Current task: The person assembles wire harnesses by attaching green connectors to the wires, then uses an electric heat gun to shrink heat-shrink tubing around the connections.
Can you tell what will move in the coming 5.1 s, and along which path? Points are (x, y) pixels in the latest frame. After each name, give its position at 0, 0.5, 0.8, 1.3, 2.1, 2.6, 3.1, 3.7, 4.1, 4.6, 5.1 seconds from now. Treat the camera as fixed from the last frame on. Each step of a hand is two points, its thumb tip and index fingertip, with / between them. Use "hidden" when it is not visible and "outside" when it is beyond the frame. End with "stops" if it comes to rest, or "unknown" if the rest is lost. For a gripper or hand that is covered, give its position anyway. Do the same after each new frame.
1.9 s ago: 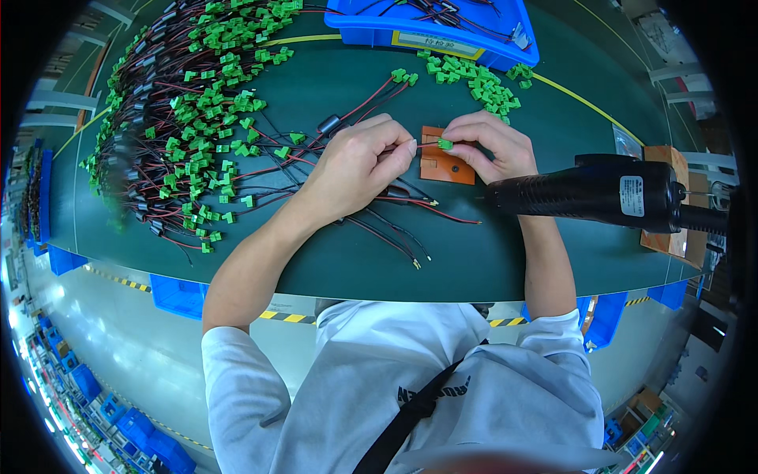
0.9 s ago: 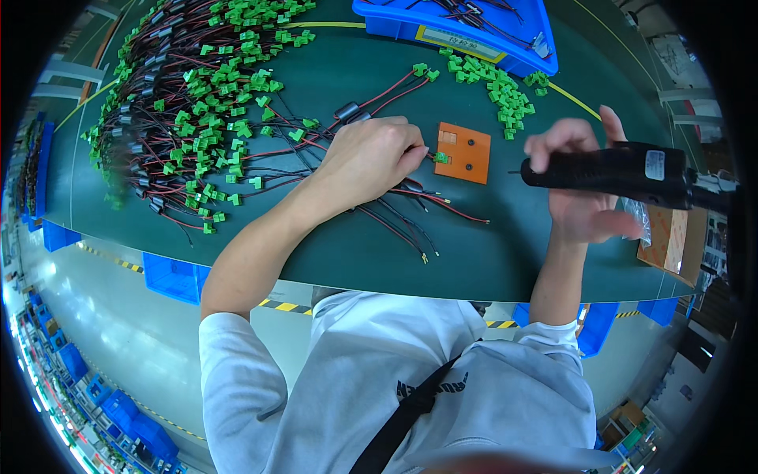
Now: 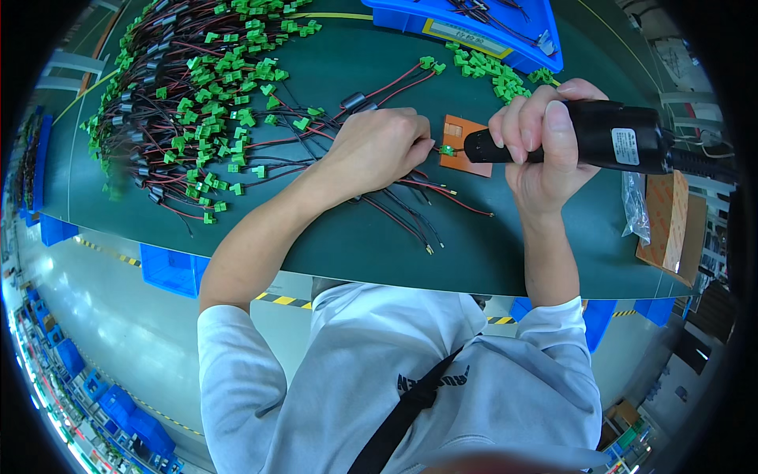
black electric screwdriver: (571, 135) (565, 140) (561, 137) (559, 133) (560, 115) (569, 113) (605, 178) stops
green terminal connector: (447, 150) (451, 149) (452, 149) (452, 150) (448, 150) (447, 116) (436, 65) stops
green terminal connector: hidden hidden hidden hidden hidden hidden hidden hidden (480, 79) (495, 114) (470, 136)
red and black wire harness: (435, 148) (440, 148) (443, 148) (443, 148) (436, 148) (424, 110) (353, 99) stops
left hand: (425, 143)/(417, 139) (428, 148)/(418, 143) (431, 146)/(421, 141) (431, 145)/(422, 140) (432, 143)/(421, 139) (425, 113)/(424, 102) (418, 193)/(418, 176) (425, 140)/(423, 134) (434, 142)/(434, 132) (437, 146)/(433, 141) (438, 149)/(431, 148)
right hand: (545, 110)/(566, 84) (533, 117)/(556, 96) (524, 107)/(544, 91) (513, 101)/(530, 91) (523, 97)/(522, 73) (593, 90)/(585, 47) (537, 64)/(533, 59) (465, 90)/(468, 79) (478, 73)/(473, 64) (491, 122)/(488, 103) (470, 146)/(459, 131)

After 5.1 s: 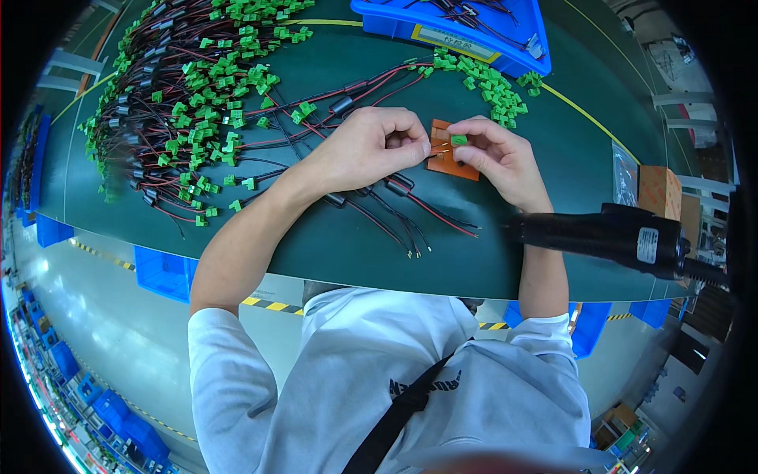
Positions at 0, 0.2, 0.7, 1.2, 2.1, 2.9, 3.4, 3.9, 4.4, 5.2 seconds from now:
black electric screwdriver: (602, 237) (602, 237) (602, 237) (602, 237) (602, 237) (573, 148) (554, 137) (552, 135) (541, 132) (550, 126)
green terminal connector: (458, 140) (460, 139) (461, 135) (449, 142) (440, 151) stops
right hand: (459, 150)/(447, 135) (460, 151)/(447, 132) (465, 144)/(459, 126) (455, 148)/(448, 132) (447, 158)/(443, 141) (527, 121)/(551, 86) (534, 109)/(538, 77) (528, 98)/(531, 86) (510, 96)/(513, 82) (545, 98)/(535, 81)

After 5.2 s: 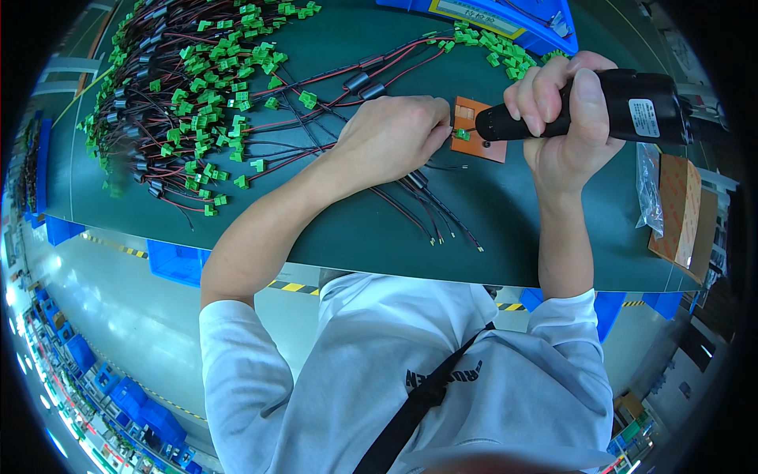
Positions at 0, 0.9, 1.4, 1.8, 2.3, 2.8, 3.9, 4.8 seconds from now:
black electric screwdriver: (580, 109) (651, 133) (623, 131) (624, 174) stops
green terminal connector: (462, 134) (451, 75) (443, 44) stops
green terminal connector: hidden hidden hidden (522, 95) (543, 93) (520, 111) (490, 106) (468, 125)
red and black wire harness: (417, 179) (422, 75) (388, 79) (358, 84) stops
red and black wire harness: hidden (412, 181) (412, 181) (450, 187) (460, 148) (466, 128) (458, 116) (453, 122)
left hand: (444, 130)/(437, 124) (442, 85)/(427, 76) (450, 161)/(460, 147) (427, 191)/(443, 181) (451, 154)/(450, 147) (457, 131)/(450, 133) (446, 122)/(437, 122) (441, 128)/(437, 119)
right hand: (584, 81)/(572, 62) (683, 134)/(680, 113) (650, 67)/(626, 47) (519, 104)/(537, 106) (545, 102)/(545, 86) (520, 121)/(512, 95) (489, 117)/(481, 96) (472, 133)/(473, 117)

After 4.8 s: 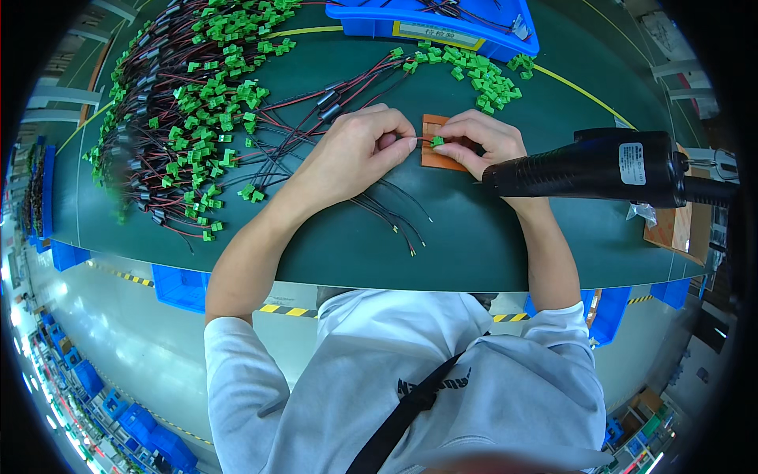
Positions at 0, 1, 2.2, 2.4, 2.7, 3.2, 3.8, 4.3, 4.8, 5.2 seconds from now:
black electric screwdriver: (587, 168) (587, 168) (587, 168) (587, 168) (602, 152) (543, 122) (519, 113) (517, 109) (528, 100) (516, 89)
right hand: (442, 148)/(441, 132) (446, 137)/(447, 124) (435, 156)/(441, 143) (452, 146)/(452, 134) (614, 164)/(610, 85) (520, 96)/(528, 56) (475, 90)/(492, 70) (470, 86)/(479, 68) (493, 80)/(497, 60) (466, 76)/(471, 70)

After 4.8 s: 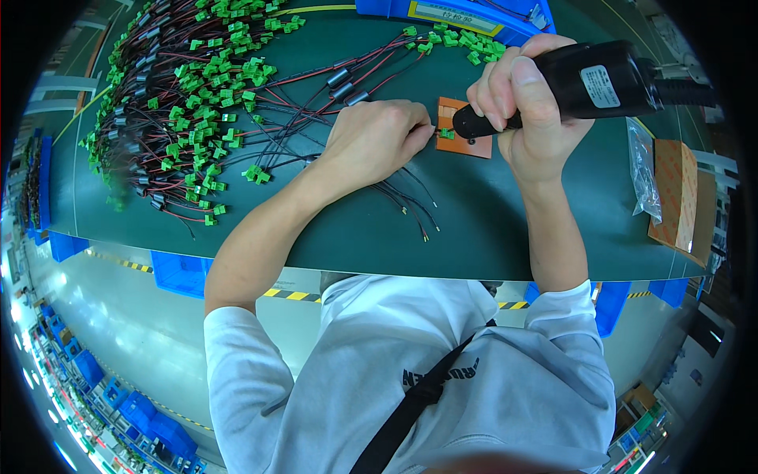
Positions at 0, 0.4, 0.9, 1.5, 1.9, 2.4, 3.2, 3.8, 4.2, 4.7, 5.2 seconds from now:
black electric screwdriver: (554, 90) (546, 78) (603, 83) (619, 175) stops
green terminal connector: (447, 134) (442, 134) (433, 95) (458, 74) stops
green terminal connector: hidden hidden hidden (492, 86) (524, 76) (523, 104) (497, 117) hidden hidden hidden (465, 118)
red and black wire harness: (435, 130) (432, 129) (415, 93) (369, 96) stops
red and black wire harness: (397, 194) (397, 194) (397, 194) (411, 184) (429, 176) (432, 121) (439, 126) (441, 132) (447, 140) (449, 141) (447, 134)
left hand: (427, 131)/(419, 127) (424, 129)/(416, 127) (408, 98)/(405, 90) (403, 197)/(412, 177) (420, 177)/(423, 168) (416, 117)/(413, 108) (422, 117)/(422, 104) (418, 126)/(433, 104) (433, 124)/(430, 124) (438, 145)/(432, 137) (436, 136)/(429, 132)
right hand: (522, 67)/(526, 47) (494, 60)/(500, 54) (587, 19)/(586, 5) (493, 82)/(497, 73) (531, 68)/(519, 62) (533, 108)/(521, 91) (496, 128)/(488, 111) (485, 126)/(476, 115) (457, 143)/(460, 135) (460, 137)/(455, 129) (464, 129)/(454, 109)

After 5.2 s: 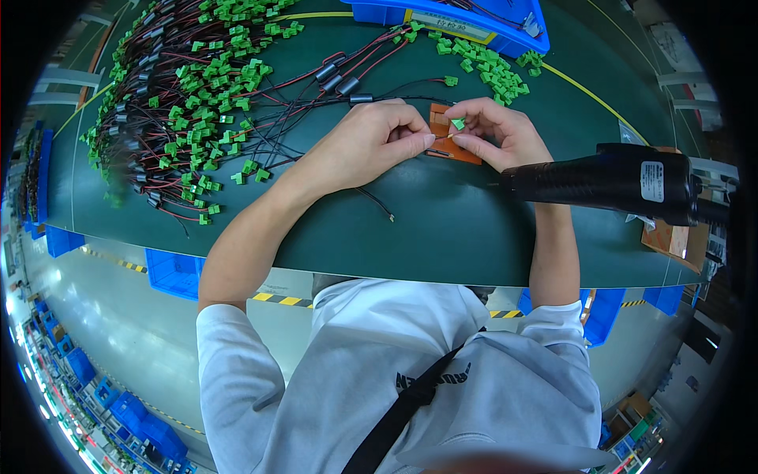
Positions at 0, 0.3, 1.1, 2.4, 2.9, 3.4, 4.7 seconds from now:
green terminal connector: (457, 124) (462, 124) (463, 121) (452, 128) (451, 129) (449, 130) (437, 137)
right hand: (456, 136)/(447, 116) (464, 132)/(453, 114) (460, 133)/(451, 115) (454, 135)/(454, 120) (456, 135)/(452, 119) (455, 134)/(450, 120) (442, 147)/(446, 131)

